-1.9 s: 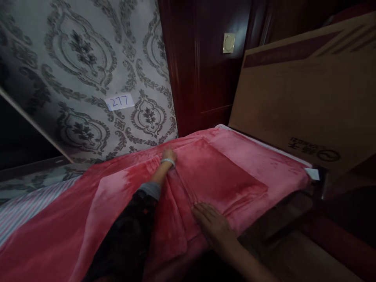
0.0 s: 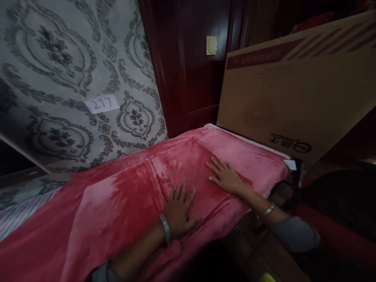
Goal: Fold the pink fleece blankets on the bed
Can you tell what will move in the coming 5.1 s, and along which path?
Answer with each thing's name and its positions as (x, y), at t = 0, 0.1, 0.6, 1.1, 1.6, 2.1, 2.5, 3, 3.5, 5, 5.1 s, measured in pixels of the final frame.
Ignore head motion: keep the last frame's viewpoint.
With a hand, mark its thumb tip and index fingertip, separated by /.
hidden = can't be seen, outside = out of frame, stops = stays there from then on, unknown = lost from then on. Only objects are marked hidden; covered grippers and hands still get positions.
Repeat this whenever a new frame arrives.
left hand: (201, 220)/(195, 191) (201, 220)/(194, 191) (203, 222)/(193, 190) (205, 224)/(192, 193) (203, 224)/(192, 200) (189, 214)/(182, 211) (172, 166)/(169, 157) (170, 164)/(165, 160) (155, 188)/(152, 176) (177, 248)/(180, 239) (176, 249)/(177, 230)
right hand: (210, 176)/(207, 162) (208, 178)/(206, 166) (190, 169)/(188, 159) (174, 175)/(171, 166) (170, 178)/(167, 169) (175, 189)/(172, 178) (173, 217)/(170, 196) (172, 219)/(171, 198) (174, 215)/(173, 195) (182, 232)/(176, 213) (184, 233)/(176, 213)

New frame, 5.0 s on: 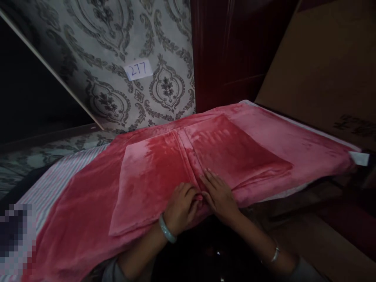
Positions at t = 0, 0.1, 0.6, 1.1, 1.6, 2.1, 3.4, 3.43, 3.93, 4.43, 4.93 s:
folded pink fleece blanket: (189, 162) (189, 162) (189, 162) (189, 162) (189, 162) (189, 159) (192, 165) (192, 165) (193, 168) (171, 169) (159, 182)
left hand: (198, 200)/(201, 195) (197, 200)/(200, 187) (200, 206)/(201, 187) (204, 204)/(218, 186) (218, 193)/(224, 177) (215, 196)/(222, 182) (250, 174)/(253, 151) (250, 174)/(252, 150) (240, 178)/(238, 167) (188, 183)/(191, 183) (134, 216)/(138, 221)
right hand: (203, 191)/(198, 176) (205, 192)/(200, 175) (207, 197)/(204, 180) (228, 207)/(217, 193) (265, 151)/(263, 140) (270, 157)/(266, 148) (263, 124)/(248, 127) (261, 123)/(247, 126) unknown

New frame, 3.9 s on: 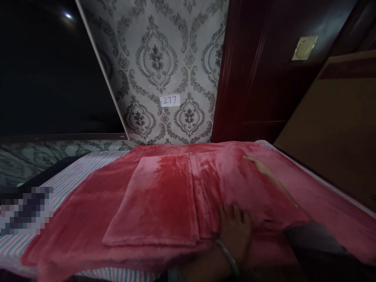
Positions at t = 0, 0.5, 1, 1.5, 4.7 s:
folded pink fleece blanket: (197, 196) (173, 192) (157, 202) (160, 196) (176, 189)
left hand: (244, 225)/(244, 211) (188, 213)/(191, 214) (132, 228)/(134, 234) (103, 220)/(110, 212) (131, 201)/(125, 195)

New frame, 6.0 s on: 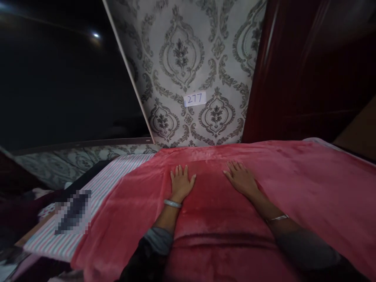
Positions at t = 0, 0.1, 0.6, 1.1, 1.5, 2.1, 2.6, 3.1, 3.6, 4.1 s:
left hand: (194, 175)/(186, 167) (194, 175)/(185, 167) (193, 175)/(185, 166) (191, 175)/(184, 166) (191, 174)/(184, 166) (191, 174)/(185, 165) (199, 191)/(197, 175) (213, 226)/(212, 205) (201, 235)/(206, 213) (193, 230)/(205, 218)
right hand: (224, 172)/(227, 163) (224, 172)/(227, 163) (224, 172)/(226, 163) (223, 171)/(226, 163) (224, 171)/(226, 162) (223, 170)/(226, 161) (222, 183)/(220, 169) (220, 207)/(216, 191) (231, 235)/(219, 210) (242, 232)/(224, 216)

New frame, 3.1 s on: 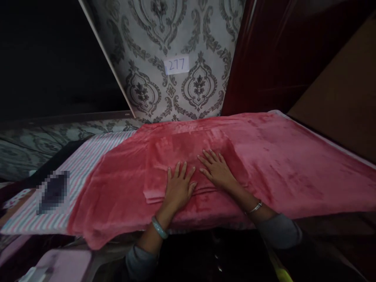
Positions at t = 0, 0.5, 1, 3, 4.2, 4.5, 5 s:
folded pink fleece blanket: (194, 162) (194, 162) (194, 162) (192, 172) stops
left hand: (195, 182)/(194, 168) (186, 189)/(190, 173) (179, 188)/(188, 178) (150, 175)/(146, 169) (168, 146)/(163, 142) (168, 146)/(164, 141) (170, 154)/(168, 145)
right hand: (200, 169)/(198, 157) (208, 186)/(200, 170) (216, 182)/(204, 174) unknown

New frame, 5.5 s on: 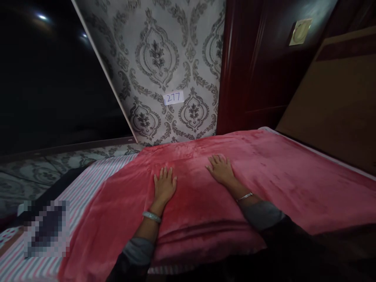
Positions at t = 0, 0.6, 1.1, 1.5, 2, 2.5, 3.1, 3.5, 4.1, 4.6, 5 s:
left hand: (174, 178)/(171, 168) (176, 181)/(173, 170) (180, 200)/(178, 185) (181, 200)/(179, 185) (180, 201)/(174, 185) (180, 196)/(180, 182) (183, 170)/(186, 163) (174, 164)/(172, 158) (176, 171)/(171, 164) (171, 171)/(165, 165) (166, 188)/(163, 179)
right hand: (207, 166)/(208, 158) (201, 181)/(201, 169) (214, 197)/(213, 181) (244, 196)/(244, 181) (188, 182)/(184, 168) (179, 216)/(169, 199) (180, 219)/(169, 207) (180, 220)/(170, 207) (186, 172)/(184, 163) (205, 165)/(205, 159) (200, 176)/(200, 165)

